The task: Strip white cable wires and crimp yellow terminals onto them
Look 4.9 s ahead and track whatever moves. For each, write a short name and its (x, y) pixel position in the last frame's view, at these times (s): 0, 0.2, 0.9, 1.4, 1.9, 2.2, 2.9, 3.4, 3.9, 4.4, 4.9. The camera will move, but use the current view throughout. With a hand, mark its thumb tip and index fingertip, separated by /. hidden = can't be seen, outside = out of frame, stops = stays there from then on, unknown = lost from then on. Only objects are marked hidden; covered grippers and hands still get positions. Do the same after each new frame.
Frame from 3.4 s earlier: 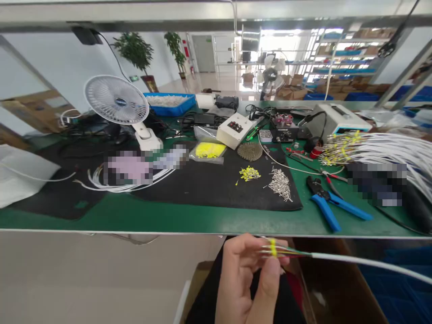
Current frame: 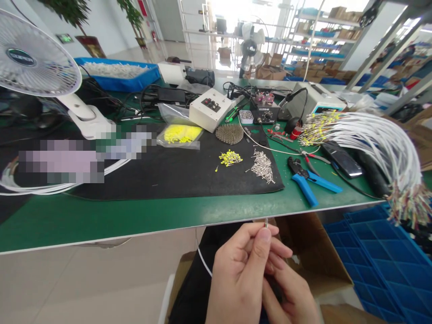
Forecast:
white cable with colored wire ends: (203, 259) (204, 253) (239, 244) (276, 244) (281, 249) (278, 248) (279, 247) (283, 247) (255, 245) (239, 302) (164, 229)
red-handled wire cutters: (311, 160) (311, 160) (330, 150) (377, 272) (376, 288) (375, 290) (377, 292) (381, 293) (353, 275) (373, 232) (309, 163)
left hand: (270, 231)/(280, 235) (273, 231)/(279, 236) (303, 224)/(305, 234) (352, 246)/(354, 274) (369, 263)/(370, 291) (367, 267)/(367, 298) (368, 270)/(366, 301) (372, 270)/(370, 300) (348, 259)/(346, 274) (237, 228)/(240, 218) unknown
right hand: (254, 282)/(248, 261) (273, 273)/(265, 261) (346, 150)/(341, 157) (394, 273)/(370, 271) (387, 301)/(381, 316) (381, 300)/(385, 323) (381, 303)/outside (381, 297)/outside (350, 273)/(355, 293) (363, 237)/(365, 238) (305, 164)/(312, 169)

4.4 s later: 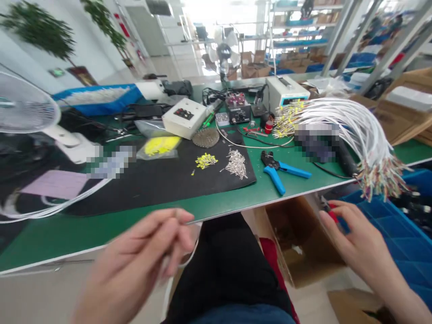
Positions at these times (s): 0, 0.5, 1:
white cable with colored wire ends: (169, 283) (123, 234) (98, 207)
red-handled wire cutters: (329, 212) (280, 155) (273, 153)
right hand: (321, 217)/(326, 218) (275, 156)/(285, 159) (276, 183)/(285, 166)

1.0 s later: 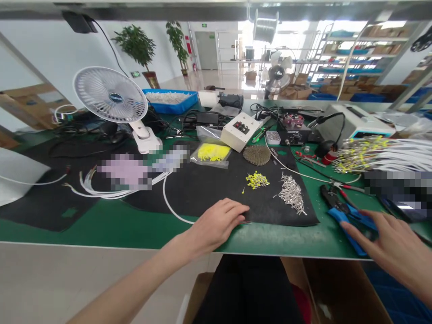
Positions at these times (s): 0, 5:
white cable with colored wire ends: (170, 208) (180, 221)
left hand: (240, 215)/(248, 209) (332, 266)/(330, 271)

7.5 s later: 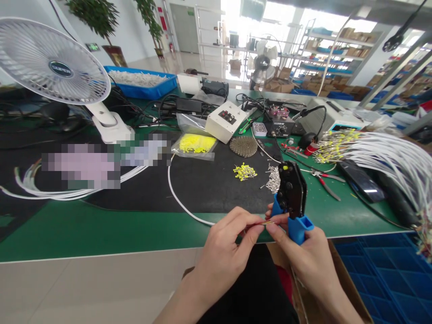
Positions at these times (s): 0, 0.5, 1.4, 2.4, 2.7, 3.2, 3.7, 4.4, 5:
white cable with colored wire ends: (184, 208) (179, 196) (179, 197) (179, 194) (179, 191) (179, 191) (180, 189) (182, 193) (183, 208)
blue-handled crimping tool: (293, 209) (290, 217) (285, 221) (262, 236) (260, 240) (258, 241) (265, 233) (278, 232) (347, 247)
yellow crimp terminal: (286, 168) (279, 179) (269, 186) (244, 203) (242, 208) (239, 210) (247, 201) (258, 193) (261, 202)
left hand: (258, 228)/(266, 227) (257, 192)/(260, 192) (258, 192)/(261, 194) (239, 208)/(240, 213) (237, 212)/(239, 216) (234, 213)/(238, 219) (244, 204)/(249, 210) (258, 202)/(264, 206) (261, 204)/(259, 204)
right hand: (270, 225)/(269, 224) (274, 227)/(272, 221) (270, 234)/(269, 225) (264, 252)/(260, 218) (262, 252)/(259, 222) (260, 250)/(258, 225) (259, 240)/(256, 225) (267, 243)/(261, 221) (336, 241)/(315, 228)

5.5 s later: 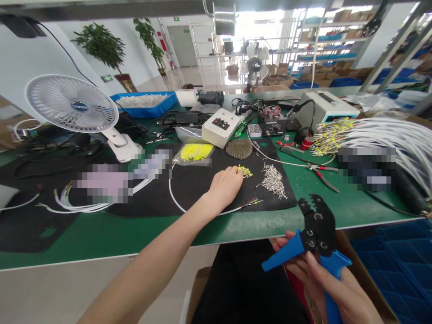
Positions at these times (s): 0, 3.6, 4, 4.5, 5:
blue-handled crimping tool: (317, 246) (288, 273) (290, 255) (299, 205) (288, 193)
yellow crimp terminal: hidden (259, 234) (272, 204) (286, 174) (277, 161)
left hand: (242, 180)/(240, 180) (246, 230)/(247, 222) (238, 230)/(239, 227) (247, 204)/(248, 204) (249, 202)/(252, 205)
right hand: (308, 250)/(290, 236) (282, 287)/(272, 257) (305, 274)/(287, 238) (285, 216)/(288, 210) (269, 208)/(273, 213)

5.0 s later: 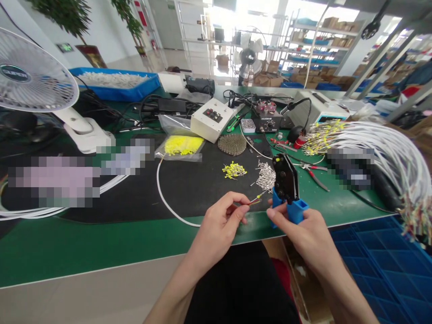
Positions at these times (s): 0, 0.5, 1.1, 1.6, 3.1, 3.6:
white cable with colored wire ends: (175, 215) (175, 217) (167, 217) (159, 212) (152, 210) (150, 207)
blue-handled crimping tool: (289, 193) (290, 188) (286, 195) (275, 208) (250, 235) (255, 231)
yellow crimp terminal: (259, 196) (262, 199) (249, 185) (241, 170) (216, 193) (219, 190)
yellow crimp terminal: (278, 159) (282, 151) (279, 159) (263, 175) (230, 206) (234, 203)
left hand: (248, 205)/(251, 207) (257, 211)/(257, 211) (248, 199)/(247, 198) (245, 186)/(244, 184) (223, 215)/(226, 212) (227, 212)/(230, 208)
right hand: (270, 210)/(271, 215) (264, 211)/(265, 208) (264, 211)/(266, 213) (260, 220)/(261, 226) (252, 244)/(248, 217) (250, 239)/(247, 220)

